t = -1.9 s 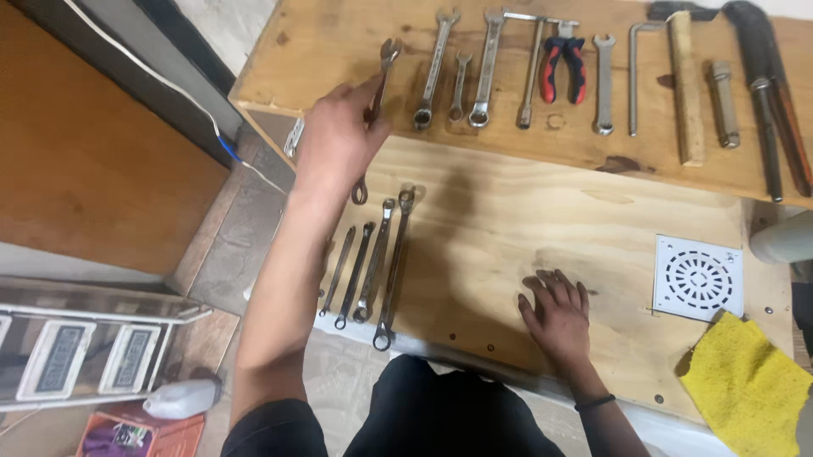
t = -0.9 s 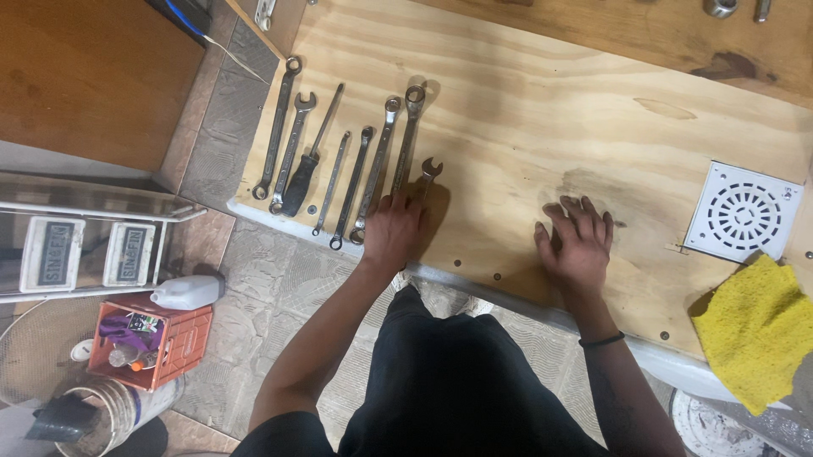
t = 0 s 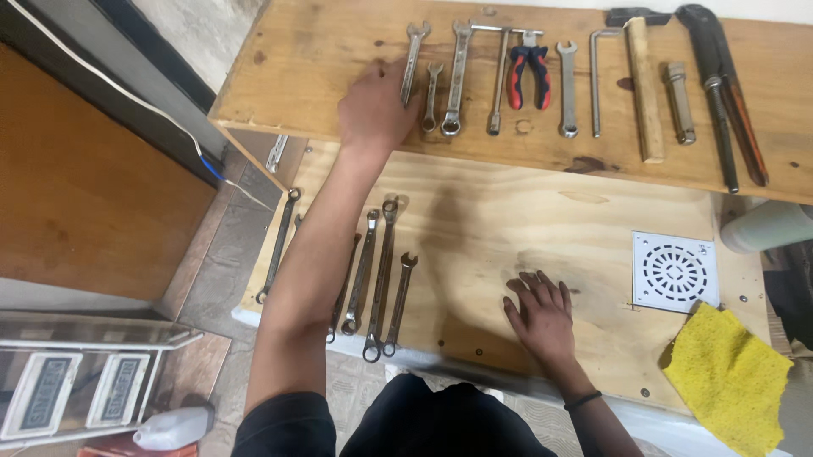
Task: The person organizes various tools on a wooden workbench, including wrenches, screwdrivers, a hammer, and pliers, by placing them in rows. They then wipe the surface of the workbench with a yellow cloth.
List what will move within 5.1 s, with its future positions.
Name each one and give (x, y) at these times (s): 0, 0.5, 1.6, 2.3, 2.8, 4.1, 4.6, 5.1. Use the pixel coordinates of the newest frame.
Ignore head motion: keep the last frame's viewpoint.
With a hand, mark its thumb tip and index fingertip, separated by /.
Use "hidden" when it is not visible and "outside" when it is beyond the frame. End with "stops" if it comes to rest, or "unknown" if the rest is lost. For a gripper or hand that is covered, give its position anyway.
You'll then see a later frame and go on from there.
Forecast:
medium combination wrench: (410, 74) (406, 74) (418, 292) (420, 288) (433, 281) stops
small combination wrench: (431, 96) (431, 96) (431, 96) (431, 96) (434, 91) (441, 306) (436, 317) (444, 320)
left hand: (420, 93)/(408, 60) (410, 83)/(410, 64) (420, 313)/(420, 295) (430, 307)/(421, 274) (440, 97)/(434, 65) (443, 296)/(448, 279) (448, 307)/(445, 292) (464, 230)/(456, 208)

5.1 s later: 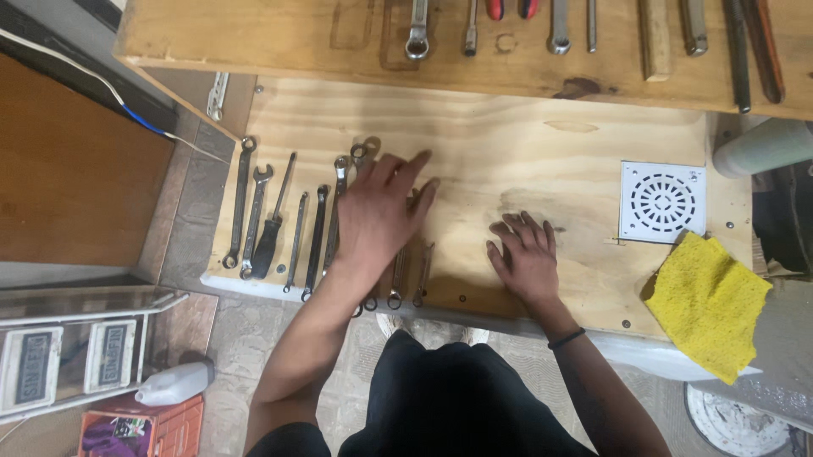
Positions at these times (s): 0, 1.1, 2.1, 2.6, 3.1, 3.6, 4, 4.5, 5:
large combination wrench: (419, 18) outside (435, 251) (447, 249) (447, 255) stops
T-handle socket wrench: (473, 20) (473, 20) (473, 20) (473, 20) (473, 20) (473, 20) outside outside (510, 215)
left hand: (437, 182)/(426, 157) outside (440, 257)/(442, 224) (452, 245)/(452, 222) (428, 253)/(422, 229) (426, 254)/(422, 237) stops
right hand: (488, 246)/(491, 228) (493, 246)/(496, 229) (487, 243)/(492, 227) (488, 242)/(492, 226) (487, 242)/(490, 223) (493, 115)/(491, 103) (482, 19)/outside outside (509, 270)/(503, 248)

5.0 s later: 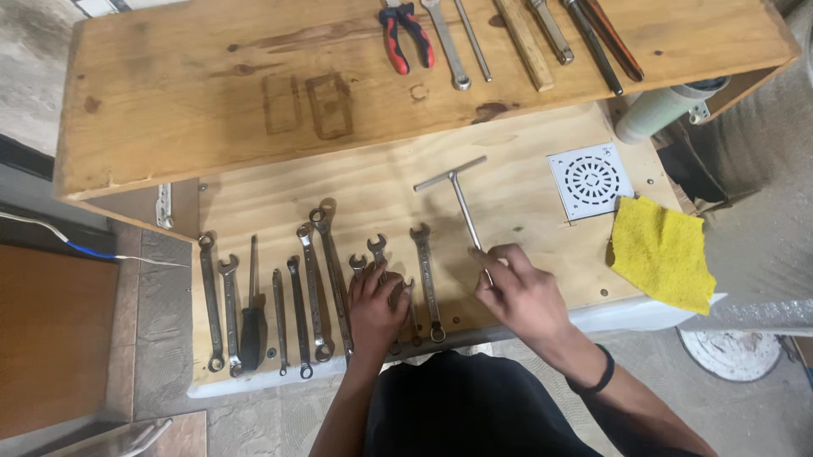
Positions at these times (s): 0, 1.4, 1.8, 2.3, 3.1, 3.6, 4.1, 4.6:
T-handle socket wrench: (471, 226) (451, 258) stops
red and black pliers: (404, 32) (404, 32) (395, 34) (405, 31) (480, 279) stops
right hand: (487, 275)/(475, 258) (426, 153)/(427, 118) (364, 50)/(390, 8) (390, 62)/(396, 6) (471, 287)/(478, 262) (472, 279)/(486, 254) (474, 98)/(472, 74) (455, 31)/(438, 24)

